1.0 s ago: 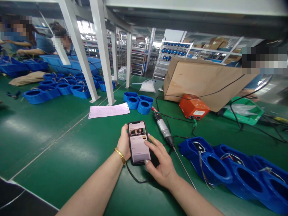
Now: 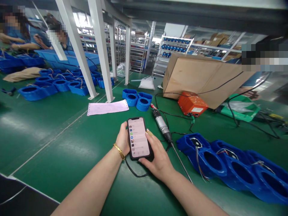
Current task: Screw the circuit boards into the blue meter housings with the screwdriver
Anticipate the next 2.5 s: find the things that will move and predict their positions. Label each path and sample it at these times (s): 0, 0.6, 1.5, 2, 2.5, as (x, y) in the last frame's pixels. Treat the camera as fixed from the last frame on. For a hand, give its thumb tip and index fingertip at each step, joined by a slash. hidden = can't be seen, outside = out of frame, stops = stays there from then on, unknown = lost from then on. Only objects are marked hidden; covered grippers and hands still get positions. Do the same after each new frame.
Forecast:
black smartphone: (138, 138) (144, 132) (142, 129) stops
left hand: (127, 124)/(142, 127) (135, 126)/(147, 126) unknown
right hand: (142, 157)/(146, 135) (144, 150)/(155, 129) (138, 151)/(151, 125) unknown

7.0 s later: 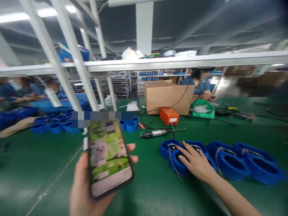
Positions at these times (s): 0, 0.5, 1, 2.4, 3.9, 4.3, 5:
black smartphone: hidden (124, 174) (123, 185) (128, 188) (138, 197) (132, 194) (129, 193)
blue meter housing with wires: (173, 157) (144, 164) stops
blue meter housing with wires: (199, 157) (171, 163) stops
right hand: (178, 156)/(175, 146) (139, 184)/(131, 154) (135, 208)/(127, 160) (131, 207)/(130, 158) (142, 181)/(131, 160) (144, 174)/(135, 155) (138, 193)/(130, 158)

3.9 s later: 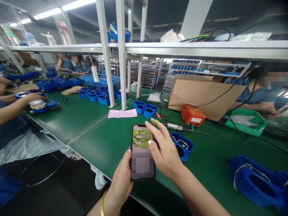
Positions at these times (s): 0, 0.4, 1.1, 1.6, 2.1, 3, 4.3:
black smartphone: (143, 152) (138, 151) (136, 150) (128, 144) (131, 144) (140, 135) (135, 140)
pink paper slip: (122, 113) (122, 113) (122, 113) (122, 113) (122, 113) (116, 127) (109, 139)
left hand: (134, 147)/(141, 145) (127, 146)/(137, 142) (123, 147)/(133, 143) (118, 143)/(127, 138) (122, 141)/(129, 140) (115, 142)/(116, 136) (131, 151)/(127, 139)
right hand: (150, 141)/(145, 125) (152, 139)/(149, 124) (144, 150)/(143, 127) (137, 159)/(132, 136) (139, 141)/(134, 142) (145, 136)/(144, 135) (141, 154)/(137, 136)

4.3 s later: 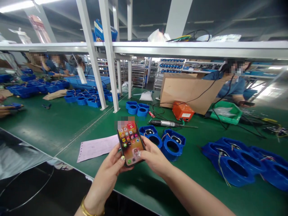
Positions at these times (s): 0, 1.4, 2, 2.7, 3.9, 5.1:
black smartphone: (131, 143) (141, 152) (140, 153) (142, 154) (139, 153) (139, 153)
left hand: (127, 155)/(123, 142) (134, 164)/(134, 150) stops
right hand: (138, 156)/(133, 138) (147, 147)/(144, 125) (145, 153)/(143, 125) (148, 146)/(144, 128) (144, 160)/(144, 125) (144, 155)/(144, 126)

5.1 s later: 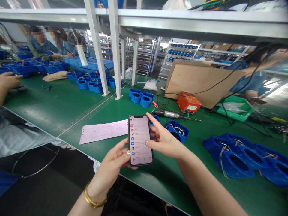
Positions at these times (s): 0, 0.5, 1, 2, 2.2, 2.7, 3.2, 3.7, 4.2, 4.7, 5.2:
black smartphone: (141, 140) (141, 140) (136, 137) (131, 133) (131, 133) (128, 131) (115, 123) (116, 124) (115, 124) stops
left hand: (135, 152)/(134, 138) (134, 152)/(134, 138) (131, 148)/(130, 135) (128, 145)/(126, 133) (129, 145)/(127, 133) (135, 140)/(127, 134) (133, 126)/(128, 120) (134, 126)/(128, 118) (133, 127)/(124, 118) stops
right hand: (146, 143)/(147, 114) (145, 146)/(147, 114) (145, 140)/(144, 117) (137, 149)/(137, 122) (135, 149)/(138, 122) (147, 126)/(144, 124) (135, 108)/(131, 107) (134, 109)/(130, 105) (133, 111)/(130, 105) (130, 115)/(129, 106) (129, 115)/(130, 105)

